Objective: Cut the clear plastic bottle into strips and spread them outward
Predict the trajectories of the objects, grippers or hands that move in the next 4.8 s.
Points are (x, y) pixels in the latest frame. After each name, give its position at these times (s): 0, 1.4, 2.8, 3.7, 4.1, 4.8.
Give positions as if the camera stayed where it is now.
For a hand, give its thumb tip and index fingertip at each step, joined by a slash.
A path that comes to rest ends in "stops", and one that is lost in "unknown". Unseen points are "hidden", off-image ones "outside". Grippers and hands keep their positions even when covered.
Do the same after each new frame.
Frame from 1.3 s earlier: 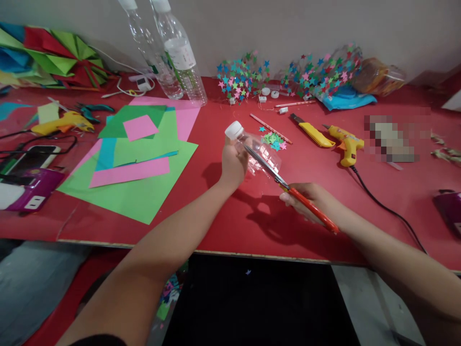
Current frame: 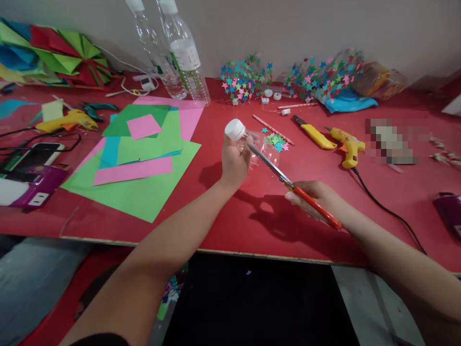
clear plastic bottle top with white cap: (253, 150) (263, 158) (278, 166) (248, 146) (237, 142) (239, 141)
scissors with orange and yellow handles: (290, 185) (305, 164) (300, 167) (303, 175) (297, 182) (294, 185)
left hand: (253, 136)/(249, 135) (267, 145)/(262, 144) (271, 161)/(283, 152) (252, 133)/(248, 134) (238, 126)/(239, 131) (245, 126)/(244, 131)
right hand: (280, 199)/(300, 205) (290, 177)/(305, 184) (298, 179)/(311, 180) (289, 190)/(303, 192) (287, 195)/(308, 199) (285, 199)/(306, 204)

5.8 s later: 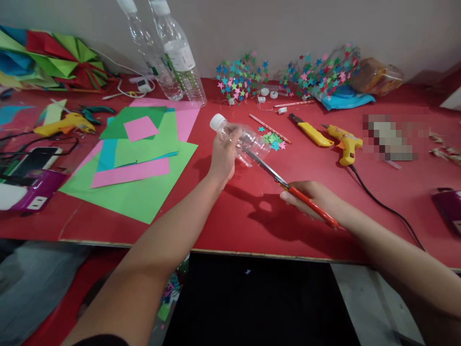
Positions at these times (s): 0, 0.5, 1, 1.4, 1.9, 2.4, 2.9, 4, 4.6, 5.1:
clear plastic bottle top with white cap: (240, 140) (240, 141) (246, 144) (245, 144) (249, 148) (246, 145) (249, 146) (251, 147) (247, 145) (266, 162)
scissors with orange and yellow handles: (287, 186) (287, 187) (286, 186) (285, 186) (286, 186) (288, 186) (289, 185) (290, 185) (288, 185) (298, 165)
left hand: (243, 124)/(242, 130) (244, 125)/(243, 131) (248, 130)/(247, 134) (249, 130)/(247, 134) (252, 133)/(248, 136) (253, 132)/(246, 133) (253, 136)/(250, 136) (253, 138)/(249, 134) (249, 133)/(243, 134) (274, 154)/(269, 149)
right hand: (276, 198)/(295, 206) (275, 199)/(300, 205) (275, 199)/(297, 206) (274, 199)/(295, 207) (277, 198)/(292, 207) (278, 197)/(296, 206) (279, 198)/(294, 206) (278, 197)/(296, 205) (277, 200)/(294, 207) (287, 175)/(299, 181)

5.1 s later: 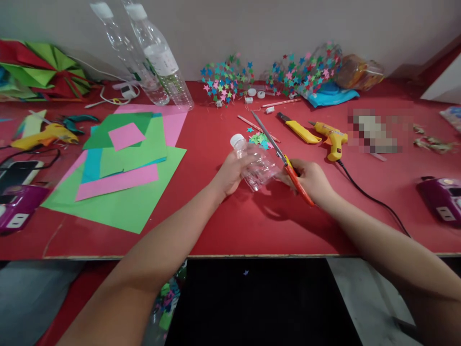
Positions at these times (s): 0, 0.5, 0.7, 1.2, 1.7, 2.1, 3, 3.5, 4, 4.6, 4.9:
clear plastic bottle top with white cap: (254, 162) (264, 161) (261, 162) (264, 159) (258, 165) (259, 166) (250, 159) (243, 156) (222, 148) (220, 147) (213, 144)
scissors with orange and yellow handles: (286, 163) (287, 162) (283, 163) (278, 163) (271, 171) (271, 173) (278, 164) (287, 164) (284, 183) (281, 190) (284, 188)
left hand: (261, 154)/(257, 149) (257, 160)/(263, 148) (254, 155)/(262, 148) (263, 152)/(265, 147) (267, 153)/(264, 153) (267, 158)/(267, 149) (254, 147)/(251, 147) (244, 145)/(247, 147) (220, 134)/(224, 137) (220, 132)/(224, 136) (212, 130)/(217, 134)
right hand: (276, 174)/(288, 179) (284, 169)/(295, 172) (281, 171)/(289, 174) (281, 171)/(282, 171) (273, 179)/(276, 177) (274, 181)/(278, 178) (277, 173)/(283, 173) (276, 174)/(287, 178) (278, 197)/(297, 196) (273, 206)/(293, 206) (276, 205)/(296, 205)

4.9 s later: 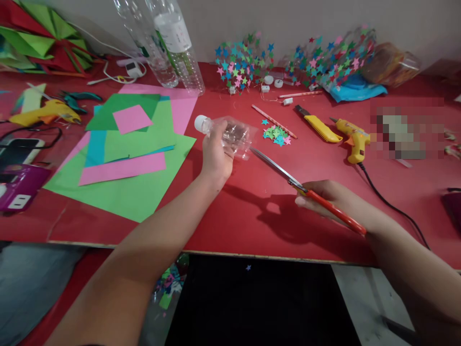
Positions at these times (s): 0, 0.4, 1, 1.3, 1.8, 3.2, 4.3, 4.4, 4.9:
clear plastic bottle top with white cap: (228, 136) (234, 140) (236, 139) (235, 137) (236, 136) (243, 140) (252, 146) stops
scissors with orange and yellow handles: (303, 189) (300, 191) (299, 191) (299, 190) (297, 193) (295, 194) stops
left hand: (228, 120)/(233, 124) (236, 123)/(241, 128) (238, 125)/(240, 127) (238, 123)/(242, 126) (240, 123)/(243, 126) (246, 128)/(247, 129) (254, 134)/(255, 134) stops
right hand: (293, 207)/(314, 209) (291, 208)/(313, 210) (288, 207)/(312, 209) (287, 207)/(305, 210) (285, 208)/(306, 212) (282, 208)/(302, 214) (286, 206)/(295, 215) (286, 206)/(296, 215) (281, 208)/(297, 216)

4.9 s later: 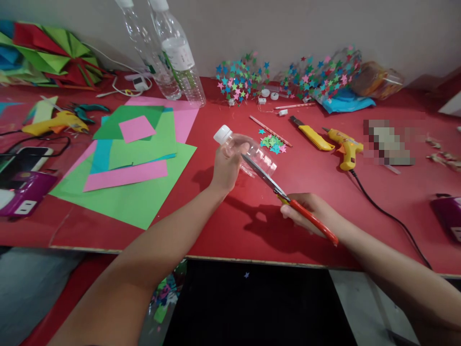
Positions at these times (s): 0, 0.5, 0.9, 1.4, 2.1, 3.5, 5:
clear plastic bottle top with white cap: (246, 153) (246, 154) (248, 154) (249, 154) (249, 157) (264, 167) (268, 171)
scissors with orange and yellow handles: (286, 198) (287, 201) (289, 200) (290, 199) (291, 201) (291, 178) (289, 179)
left hand: (251, 143)/(252, 143) (254, 144)/(252, 142) (259, 147)/(255, 142) (259, 148)/(253, 143) (259, 151)/(255, 141) (268, 157)/(264, 154) (274, 166)/(272, 158)
right hand: (275, 213)/(291, 221) (274, 215)/(293, 221) (275, 213)/(293, 218) (276, 215)/(297, 218) (276, 214)/(298, 219) (283, 184)/(298, 189) (285, 185)/(298, 187)

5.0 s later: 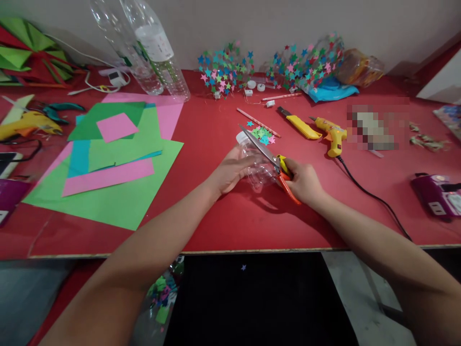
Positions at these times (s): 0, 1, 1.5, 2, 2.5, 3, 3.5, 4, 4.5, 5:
clear plastic bottle top with white cap: (256, 161) (213, 136) (217, 138) (217, 139) (217, 140) (217, 139) (215, 136) (220, 137) (224, 139) (228, 140)
scissors with orange and yellow handles: (279, 168) (284, 176) (281, 183) (281, 184) (281, 185) (281, 184) (281, 185) stops
left hand: (262, 155)/(260, 148) (210, 121)/(214, 126) (217, 122)/(222, 128) (216, 122)/(221, 128) (216, 122)/(222, 129) (217, 122)/(223, 129) (215, 121)/(218, 126) (219, 123)/(222, 127) (221, 126)/(223, 128) (227, 126)/(229, 130)
right hand: (275, 175)/(288, 176) (275, 188)/(293, 191) (274, 199)/(292, 200) (274, 199)/(290, 201) (272, 199)/(291, 201) (272, 200)/(291, 201) (271, 202)/(292, 202) (267, 201)/(289, 204) (267, 203)/(288, 204) (267, 205)/(287, 206)

